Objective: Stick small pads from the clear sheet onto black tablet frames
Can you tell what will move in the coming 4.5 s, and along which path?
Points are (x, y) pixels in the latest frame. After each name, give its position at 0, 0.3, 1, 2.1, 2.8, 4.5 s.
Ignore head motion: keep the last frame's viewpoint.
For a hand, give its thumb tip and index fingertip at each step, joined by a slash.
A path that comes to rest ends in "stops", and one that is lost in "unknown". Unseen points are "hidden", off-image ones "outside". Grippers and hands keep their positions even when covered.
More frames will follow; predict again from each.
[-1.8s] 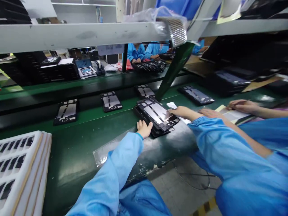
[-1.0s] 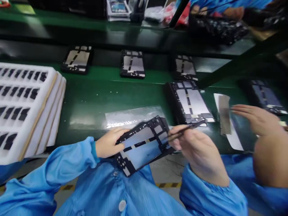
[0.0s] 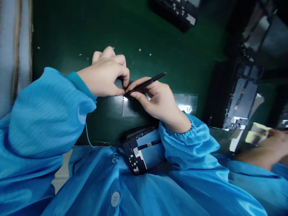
black tweezers: (145, 84) (180, 105) (174, 151) (183, 140) (170, 110) (210, 116)
left hand: (128, 91)/(123, 86) (126, 94)/(123, 86) (151, 96)/(125, 84) (147, 98)/(125, 84) (146, 93)/(126, 83) unknown
right hand: (127, 93)/(126, 90) (152, 114)/(152, 108) (148, 142)/(151, 136) (164, 137)/(167, 133) (145, 118)/(146, 112) (169, 118)/(171, 113)

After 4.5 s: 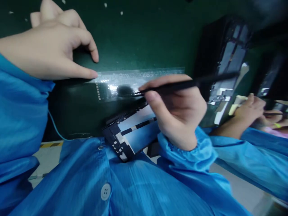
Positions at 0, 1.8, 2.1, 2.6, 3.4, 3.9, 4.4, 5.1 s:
black tweezers: (187, 84) (206, 85) (117, 67) (167, 58) (203, 138) (184, 148) (278, 65) (282, 92)
black tablet frame stack: (136, 129) (136, 129) (136, 129) (136, 129) (144, 123) (145, 124) (185, 46) outside
black tablet frame stack: (227, 60) (227, 60) (227, 60) (227, 60) (227, 60) (227, 60) (227, 60) (244, 61)
right hand: (143, 96)/(144, 89) (152, 92)/(152, 86) (95, 82)/(98, 77) (153, 67)/(148, 69) (183, 133)/(187, 132) (177, 146)/(176, 148) (259, 45)/(242, 39) (263, 11)/(258, 14)

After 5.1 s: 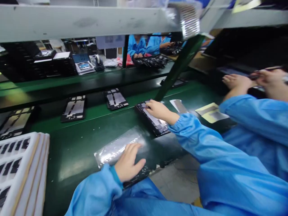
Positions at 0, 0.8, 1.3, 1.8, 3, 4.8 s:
black tweezers: (168, 126) (190, 128) (117, 147) (103, 149) stops
black tablet frame stack: (154, 118) (157, 122) (132, 170) stops
left hand: (146, 157)/(142, 146) (146, 125)/(140, 121) (103, 157)/(104, 154) (101, 155)/(101, 155) (101, 154)/(100, 154) (101, 152)/(101, 154)
right hand: (143, 107)/(145, 106) (181, 126)/(179, 129) (109, 158)/(109, 154) (99, 159)/(98, 156) (100, 158)/(100, 156) (102, 159)/(100, 159)

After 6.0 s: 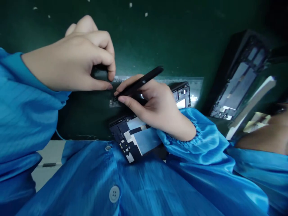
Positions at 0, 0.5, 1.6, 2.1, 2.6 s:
black tweezers: (139, 83) (135, 84) (235, 84) (215, 99) (221, 93)
right hand: (119, 99)/(117, 95) (113, 100)/(112, 98) (165, 96)/(168, 89) (185, 96)/(192, 94) (176, 96)/(179, 93)

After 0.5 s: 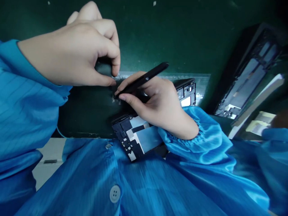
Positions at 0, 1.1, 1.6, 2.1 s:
black tweezers: (142, 80) (261, 78) (228, 96) (235, 89)
left hand: (133, 80)/(109, 74) (126, 83)/(109, 73) unknown
right hand: (117, 97)/(116, 94) (175, 93)/(179, 85) (194, 93)/(201, 90) (184, 93)/(187, 90)

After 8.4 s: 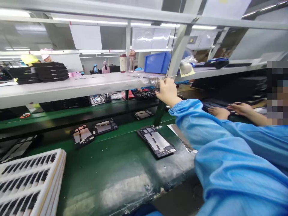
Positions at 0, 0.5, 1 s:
black tweezers: hidden (152, 72) (169, 106)
clear sheet full of small pads: (151, 81) (139, 75) (145, 82)
right hand: (156, 91)/(158, 84) (147, 76)/(150, 74) (158, 95)/(153, 98)

